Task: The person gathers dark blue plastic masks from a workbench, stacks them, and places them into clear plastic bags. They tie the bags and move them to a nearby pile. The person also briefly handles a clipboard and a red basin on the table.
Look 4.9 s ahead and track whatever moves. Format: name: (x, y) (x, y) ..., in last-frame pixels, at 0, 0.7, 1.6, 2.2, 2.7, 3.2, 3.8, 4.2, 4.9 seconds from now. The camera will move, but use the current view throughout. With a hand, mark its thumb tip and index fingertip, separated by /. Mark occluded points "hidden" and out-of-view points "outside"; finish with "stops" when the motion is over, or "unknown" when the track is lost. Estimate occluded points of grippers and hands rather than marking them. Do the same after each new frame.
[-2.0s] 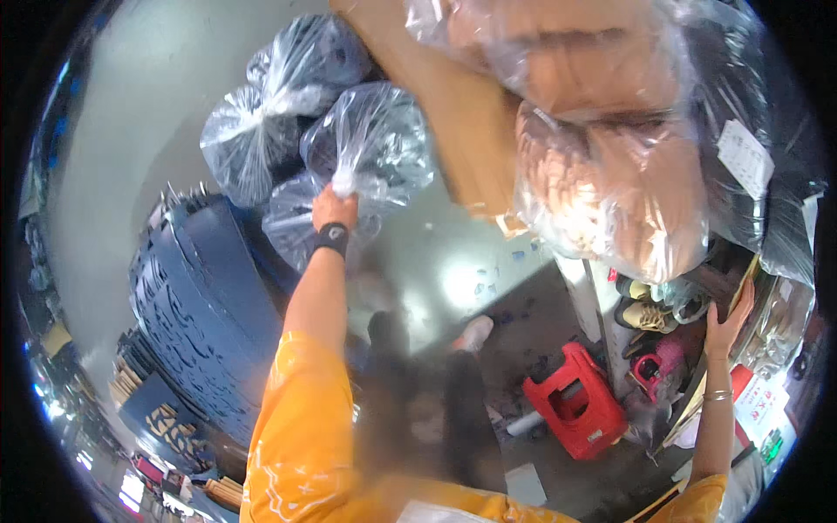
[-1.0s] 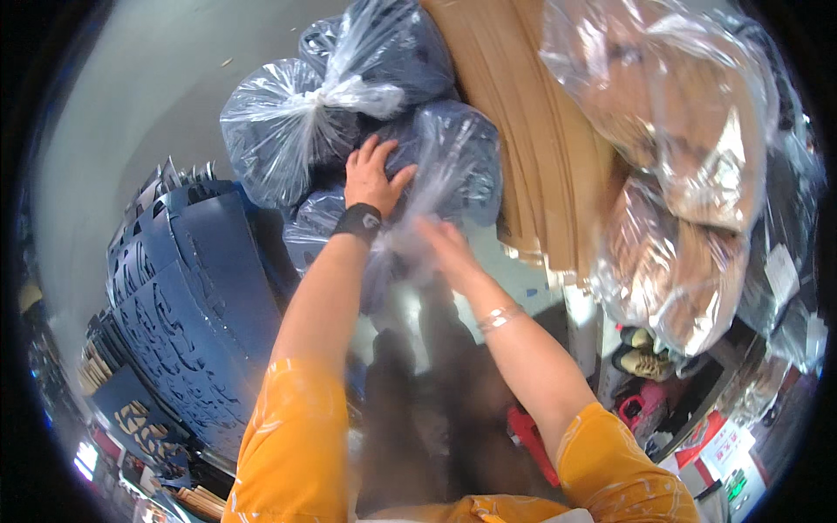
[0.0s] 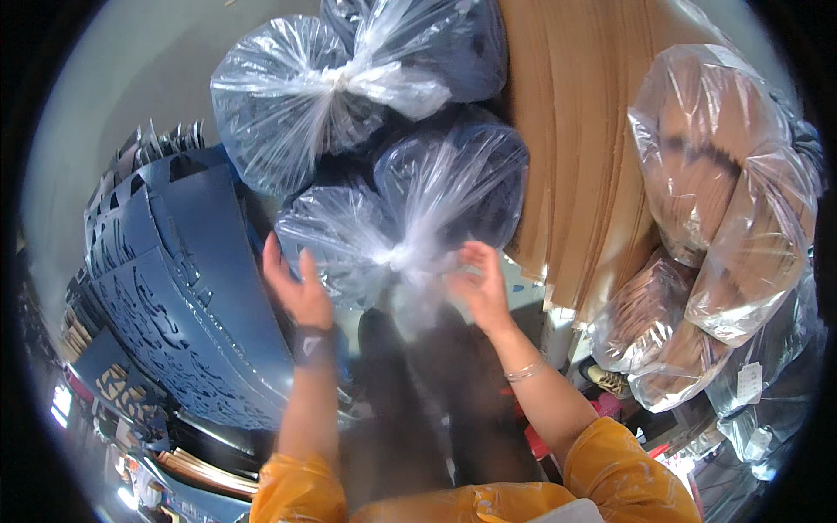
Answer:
knotted clear bag of dark blue pieces: (405, 216) (389, 206) (388, 201) (382, 207) (394, 211) (390, 194) (380, 204) (372, 210) (402, 208)
left hand: (308, 255)/(276, 239) (398, 241)/(384, 213) (410, 222)/(402, 193) (373, 220)/(390, 218) (397, 258)/(391, 251) (395, 203)/(390, 181) (400, 211)/(392, 203) (397, 228)/(394, 220) (398, 316)/(374, 289)
right hand: (448, 272)/(466, 248) (420, 236)/(432, 201) (383, 273)/(359, 257) (402, 226)/(404, 215) (429, 257)/(418, 248) (406, 219)/(407, 203) (405, 193)/(402, 184) (410, 211)/(418, 208) (441, 226)/(424, 196)

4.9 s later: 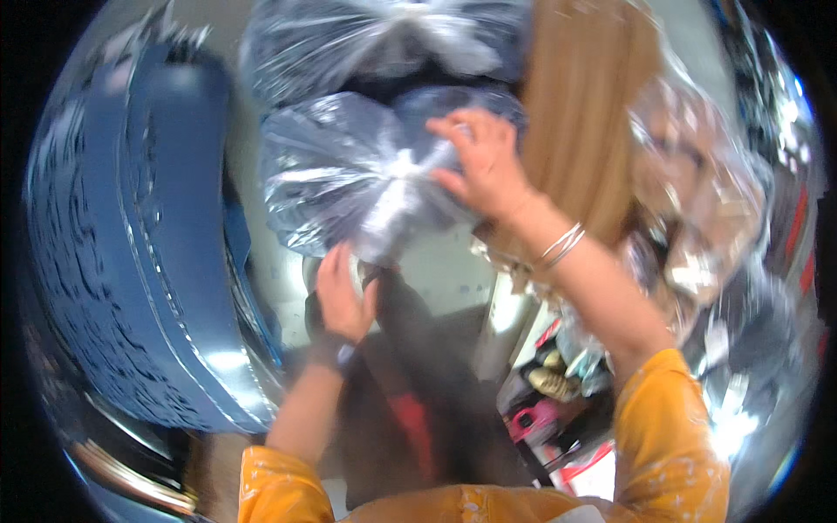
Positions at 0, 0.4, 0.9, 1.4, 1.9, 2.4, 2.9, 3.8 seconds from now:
red plastic stool: (412, 425) (412, 425) (412, 425) (420, 433) (432, 424) hidden hidden hidden
small clipboard with paper slips: hidden (549, 448) (549, 448) (549, 448) (549, 448) (549, 448) (549, 448) (560, 428)
left hand: (368, 285)/(352, 247) (363, 483)/(370, 468) (382, 470)/(381, 456) (355, 475)/(350, 461) (391, 424)/(381, 418) (533, 417)/(525, 408) outside (633, 470)/(640, 458)
right hand: (442, 184)/(437, 149) (414, 447)/(406, 444) (435, 438)/(432, 434) (432, 425)/(430, 424) (462, 398)/(459, 393) (544, 400)/(550, 393) (567, 460)/(573, 459) (574, 455)/(573, 449)

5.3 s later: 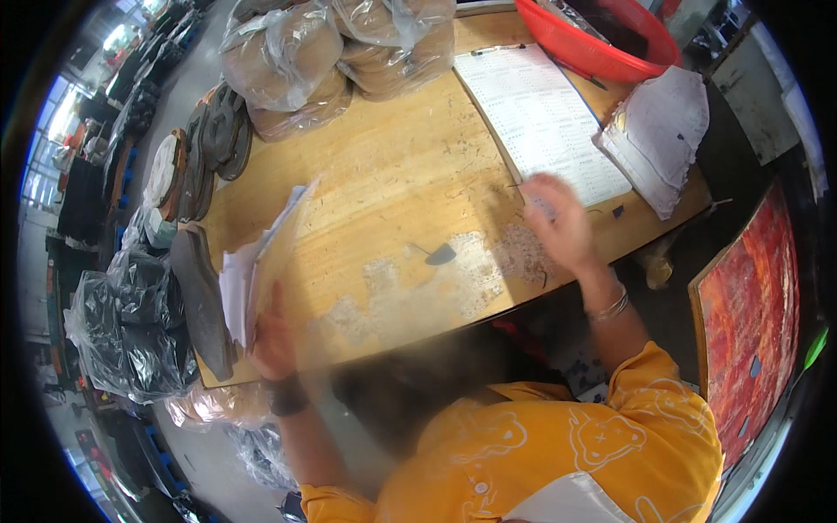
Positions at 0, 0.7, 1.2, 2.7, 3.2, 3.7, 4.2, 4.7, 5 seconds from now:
small clipboard with paper slips: (259, 275) (328, 287) (334, 284) (259, 287) stops
large blue clipboard with forms: (539, 124) (524, 124) (467, 223) (368, 247) stops
thick worn paper pad: (657, 133) (657, 133) (657, 133) (657, 133) (678, 165) (666, 170) (676, 142) stops
white item in clear plastic wrap: (575, 22) (575, 22) (575, 22) (575, 22) (575, 22) (575, 22) (575, 22) (559, 18) (606, 2)
left hand: (275, 318)/(266, 291) (324, 333)/(307, 297) (333, 342)/(306, 294) (333, 333)/(318, 320) (330, 326)/(320, 321) (326, 326)/(321, 320) (322, 326)/(318, 321) (317, 319)/(311, 313) (318, 304)/(309, 297)
right hand: (534, 206)/(532, 185) (548, 104)/(571, 90) (473, 204)/(494, 170) (560, 137)/(556, 111) (621, 111)/(626, 110) (623, 174)/(648, 165) (539, 72)/(552, 38) (574, 45)/(580, 47) (636, 32)/(639, 20)

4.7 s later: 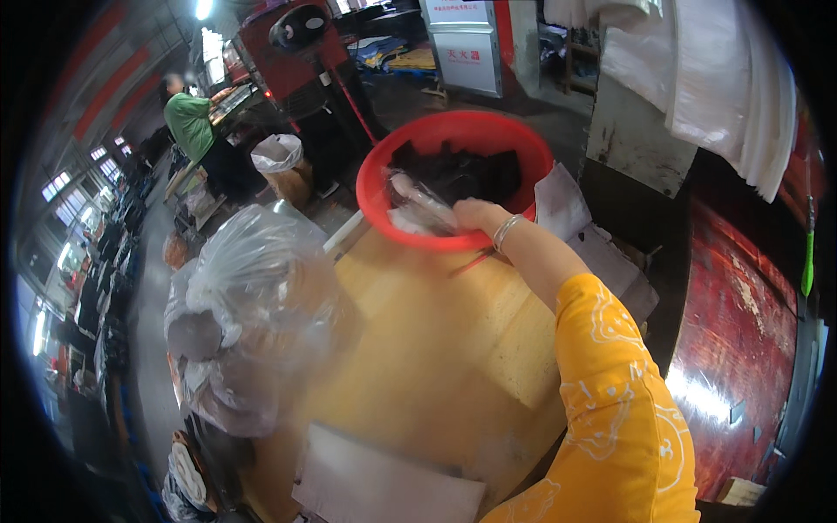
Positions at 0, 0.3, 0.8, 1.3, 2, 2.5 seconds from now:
white item in clear plastic wrap: (425, 203) (455, 156) (475, 195) stops
right hand: (452, 220)/(458, 211) (496, 164)/(492, 146) (451, 308)/(427, 274) (453, 318)/(428, 292) (376, 453)/(369, 421) (390, 447)/(389, 426)

